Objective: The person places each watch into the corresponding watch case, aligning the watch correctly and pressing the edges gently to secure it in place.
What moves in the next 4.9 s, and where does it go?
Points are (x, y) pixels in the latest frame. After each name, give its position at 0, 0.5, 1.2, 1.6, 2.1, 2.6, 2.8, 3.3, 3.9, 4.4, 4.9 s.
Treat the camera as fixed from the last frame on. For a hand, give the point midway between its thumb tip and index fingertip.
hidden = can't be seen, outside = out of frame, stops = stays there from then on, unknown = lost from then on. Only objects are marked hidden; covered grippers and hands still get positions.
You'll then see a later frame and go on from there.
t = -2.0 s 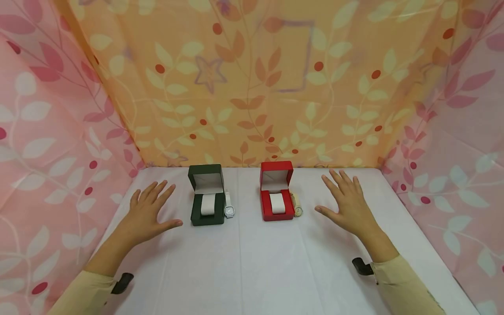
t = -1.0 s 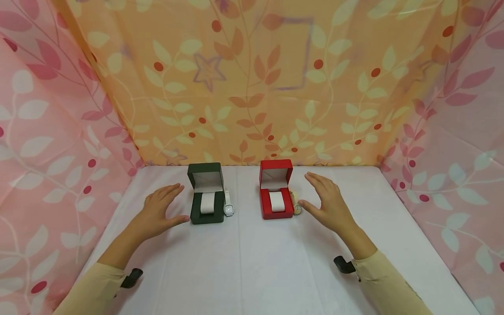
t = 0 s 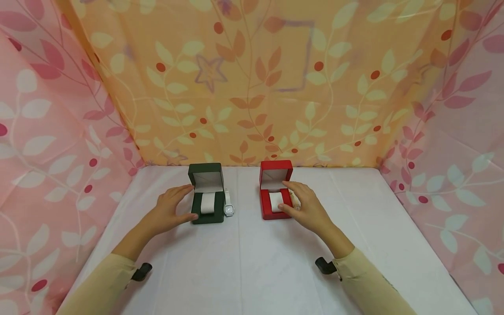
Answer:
left hand: (194, 203) (197, 203) (199, 203) (200, 202) (202, 202) (203, 203) stops
right hand: (280, 196) (270, 198) (255, 199) (247, 197) (238, 198) (234, 200) (232, 202) (229, 206) (229, 208) stops

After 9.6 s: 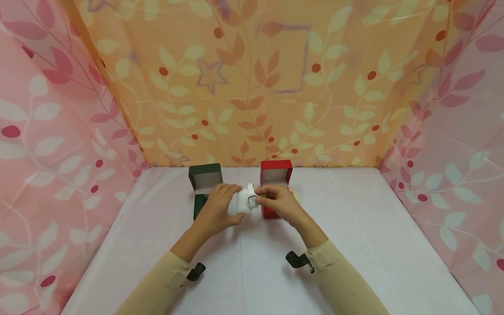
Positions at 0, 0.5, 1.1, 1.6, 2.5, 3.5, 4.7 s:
white wristwatch: (252, 201) (251, 197) (249, 196) (251, 192) (248, 192) (248, 196) (253, 197)

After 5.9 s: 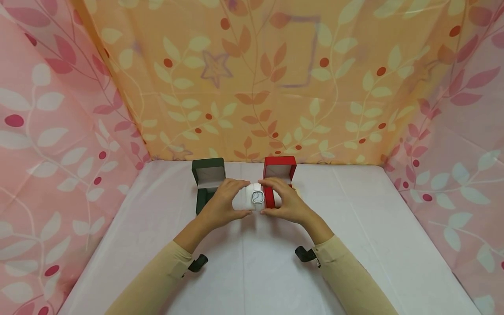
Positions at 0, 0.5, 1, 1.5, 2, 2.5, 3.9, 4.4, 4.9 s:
white wristwatch: (257, 197) (257, 196) (256, 196) (256, 197) (254, 197) (253, 197) (251, 195) (250, 195) (246, 194)

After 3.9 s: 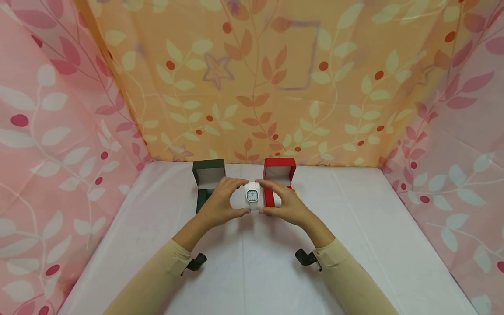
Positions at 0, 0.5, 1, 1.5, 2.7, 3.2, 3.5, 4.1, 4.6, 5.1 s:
white wristwatch: (252, 195) (251, 195) (247, 195) (240, 195) (222, 193) (217, 192) (215, 192) (211, 191) stops
white watch cushion: (251, 195) (251, 195) (247, 195) (240, 196) (222, 195) (217, 193) (215, 193) (211, 193) stops
left hand: (248, 198) (246, 198) (242, 198) (235, 198) (216, 197) (212, 195) (209, 194) (205, 194) stops
right hand: (257, 197) (257, 196) (253, 196) (245, 196) (227, 195) (221, 194) (219, 193) (216, 192) stops

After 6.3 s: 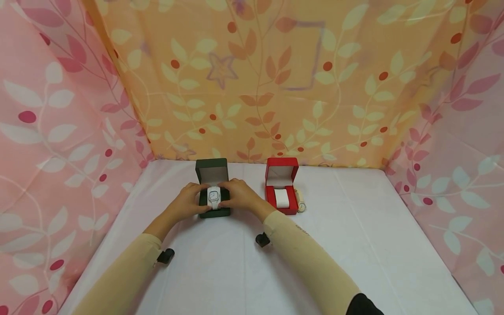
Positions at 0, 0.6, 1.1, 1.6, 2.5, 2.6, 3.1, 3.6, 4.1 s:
left hand: (208, 198) (208, 199) (208, 199) (209, 199) (209, 199) (209, 199) (208, 198) (203, 194) (194, 189)
right hand: (216, 197) (216, 199) (216, 198) (216, 198) (216, 197) (216, 197) (218, 195) (224, 188) (229, 181)

